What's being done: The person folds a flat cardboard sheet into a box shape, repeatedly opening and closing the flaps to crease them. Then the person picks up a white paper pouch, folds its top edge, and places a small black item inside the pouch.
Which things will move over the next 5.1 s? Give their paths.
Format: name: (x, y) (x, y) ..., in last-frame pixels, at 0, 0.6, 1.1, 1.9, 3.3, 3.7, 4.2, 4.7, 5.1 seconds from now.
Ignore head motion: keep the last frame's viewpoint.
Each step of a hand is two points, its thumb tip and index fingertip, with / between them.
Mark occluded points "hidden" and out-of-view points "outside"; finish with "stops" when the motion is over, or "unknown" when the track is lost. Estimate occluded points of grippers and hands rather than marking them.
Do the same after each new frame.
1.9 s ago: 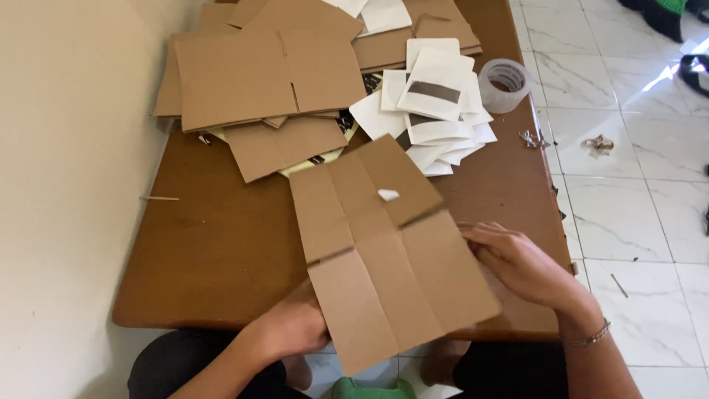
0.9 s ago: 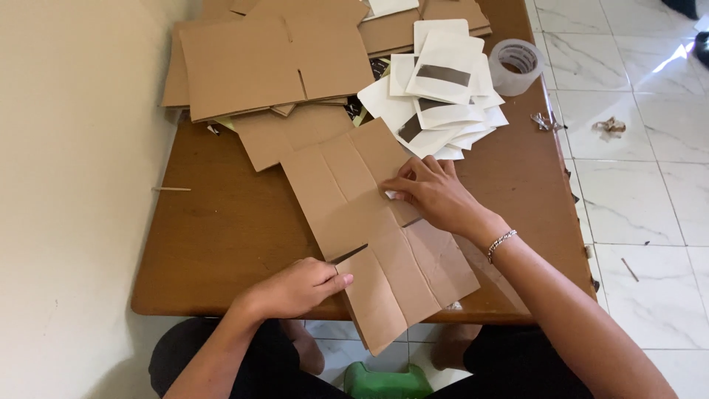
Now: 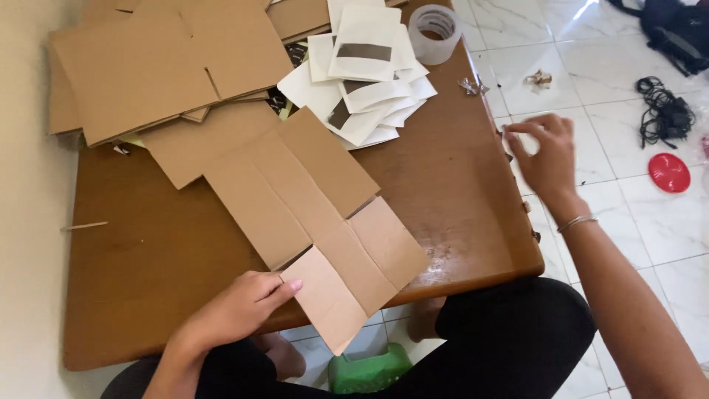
brown cardboard box: (316, 227) (318, 229) (314, 224) (302, 186) (304, 215) (330, 204) (318, 211) stops
small scrap of tape: (503, 132) (494, 118) stops
left hand: (299, 283)/(265, 304) (302, 284)/(268, 305) (302, 293)/(298, 292) (206, 295)/(266, 245) (149, 232)/(191, 212) (236, 231)/(263, 252) (237, 308)/(260, 258) (252, 287)/(257, 249) (323, 241)/(313, 199)
right hand: (507, 134)/(505, 132) (497, 126)/(496, 119) (401, 209)/(400, 199) (409, 195)/(400, 152) (415, 200)/(395, 174) (405, 230)/(410, 206) (410, 226)/(411, 221) (397, 200)/(411, 166) (393, 205)/(384, 181)

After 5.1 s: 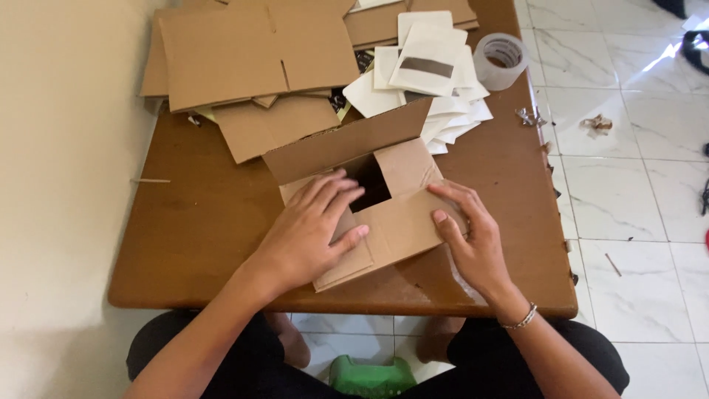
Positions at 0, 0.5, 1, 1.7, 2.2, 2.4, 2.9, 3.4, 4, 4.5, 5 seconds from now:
brown cardboard box: (366, 202) (368, 197) (364, 194) (383, 212) (387, 215) (385, 216) (383, 210) (383, 211) (367, 166) (367, 193) (365, 202)
left hand: (363, 231)/(361, 191) (366, 188)/(373, 155) (358, 133)/(367, 95) (356, 196)/(374, 176) (384, 231)/(386, 197) (379, 227)/(390, 195) (429, 192)/(421, 177) (319, 192)/(307, 167) (247, 236)/(254, 190) (293, 208)/(282, 197) (303, 224)/(313, 204)
right hand: (437, 211)/(432, 187) (379, 210)/(406, 166) (375, 185)/(418, 134) (457, 151)/(454, 130) (446, 150)/(436, 131) (442, 164)/(431, 133) (448, 168)/(440, 136) (441, 186)/(420, 162) (507, 214)/(496, 183) (475, 213)/(471, 194) (454, 241)/(426, 217)

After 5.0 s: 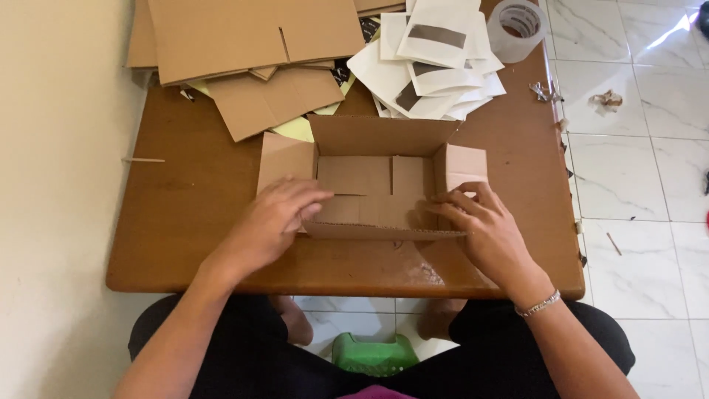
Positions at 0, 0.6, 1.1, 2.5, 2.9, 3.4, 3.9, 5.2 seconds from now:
brown cardboard box: (374, 183) (377, 198) (385, 195) (386, 197) (386, 196) (387, 196) (386, 191) (382, 229)
left hand: (310, 206)/(321, 185) (333, 269)/(353, 182) (366, 219)/(354, 188) (350, 230)/(369, 172) (360, 230)/(371, 171) (356, 231)/(373, 174) (354, 226)/(368, 144) (348, 182)/(358, 173)
right hand: (467, 223)/(438, 198) (420, 243)/(426, 181) (423, 216)/(427, 183) (438, 203)/(414, 182) (422, 226)/(410, 170) (419, 227)/(406, 176) (411, 189)/(416, 134) (401, 180)/(395, 166)

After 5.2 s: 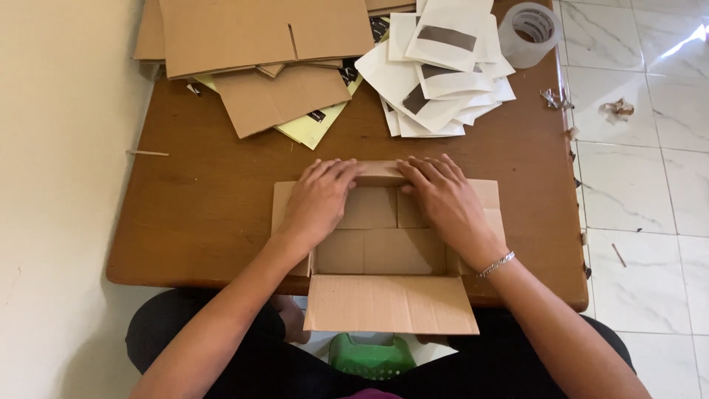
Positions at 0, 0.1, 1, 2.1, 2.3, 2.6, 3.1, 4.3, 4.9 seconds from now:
brown cardboard box: (384, 235) (385, 236) (382, 237) (377, 199) (382, 201) (380, 203) (382, 211) (382, 217) (383, 219)
left hand: (352, 186)/(362, 177) (342, 189)/(365, 175) (345, 183)/(364, 176) (358, 277)/(366, 252) (337, 272)/(352, 249) (330, 263)/(355, 246) (366, 260)/(365, 227) (351, 257)/(367, 196) (355, 256)/(372, 198)
right hand: (406, 186)/(400, 172) (410, 182)/(402, 173) (430, 180)/(437, 146) (410, 278)/(417, 263) (408, 273)/(418, 263) (404, 270)/(414, 258) (416, 246)/(416, 216) (433, 246)/(413, 190) (434, 247)/(402, 186)

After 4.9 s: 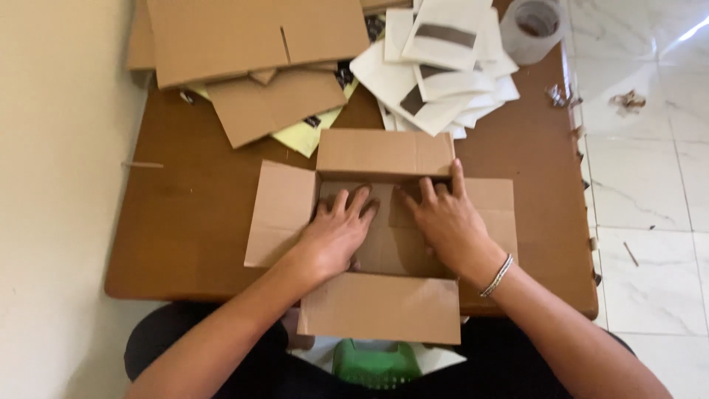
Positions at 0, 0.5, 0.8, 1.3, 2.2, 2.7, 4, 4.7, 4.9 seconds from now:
brown cardboard box: (382, 229) (380, 228) (380, 229) (381, 229) (381, 229) (382, 229) (372, 242) (376, 241) (381, 233)
left hand: (354, 268)/(371, 208) (356, 270)/(370, 208) (353, 268)/(367, 207) (351, 268)/(366, 211) (351, 265)/(369, 207) (352, 263)/(370, 205) (338, 177)/(335, 173) (368, 328)/(385, 274) (359, 299)/(366, 280)
right hand: (436, 257)/(402, 195) (437, 256)/(406, 196) (428, 245)/(414, 199) (437, 263)/(421, 214) (426, 261)/(407, 209) (424, 260)/(398, 214) (429, 188)/(422, 183) (442, 213)/(445, 190) (435, 220)/(442, 199)

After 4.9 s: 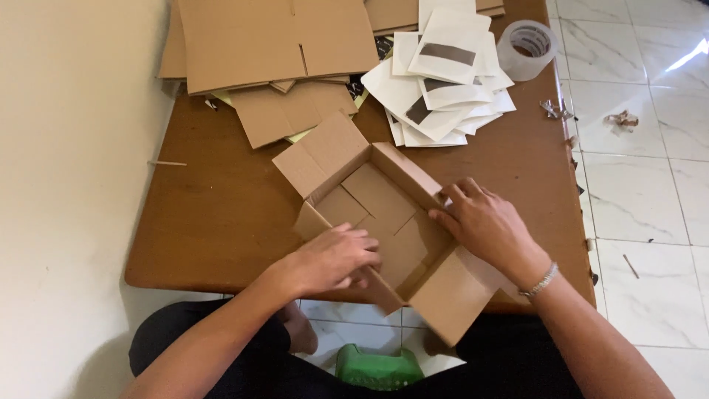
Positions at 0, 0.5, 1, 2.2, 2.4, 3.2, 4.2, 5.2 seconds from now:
brown cardboard box: (385, 225) (405, 243) (404, 233) (361, 211) (365, 212) (378, 245) stops
left hand: (363, 287)/(370, 269) (400, 303)/(400, 294) (372, 254)/(370, 205) (307, 177)/(300, 129) (308, 176)/(317, 135) (349, 199)/(352, 177) (345, 195)/(355, 184) (349, 195)/(359, 178)
right hand: (436, 212)/(442, 195) (433, 204)/(427, 182) (433, 214)/(432, 169) (415, 209)/(419, 167) (423, 210)/(429, 168) (435, 197)/(432, 179) (383, 301)/(386, 288) (367, 309)/(373, 282)

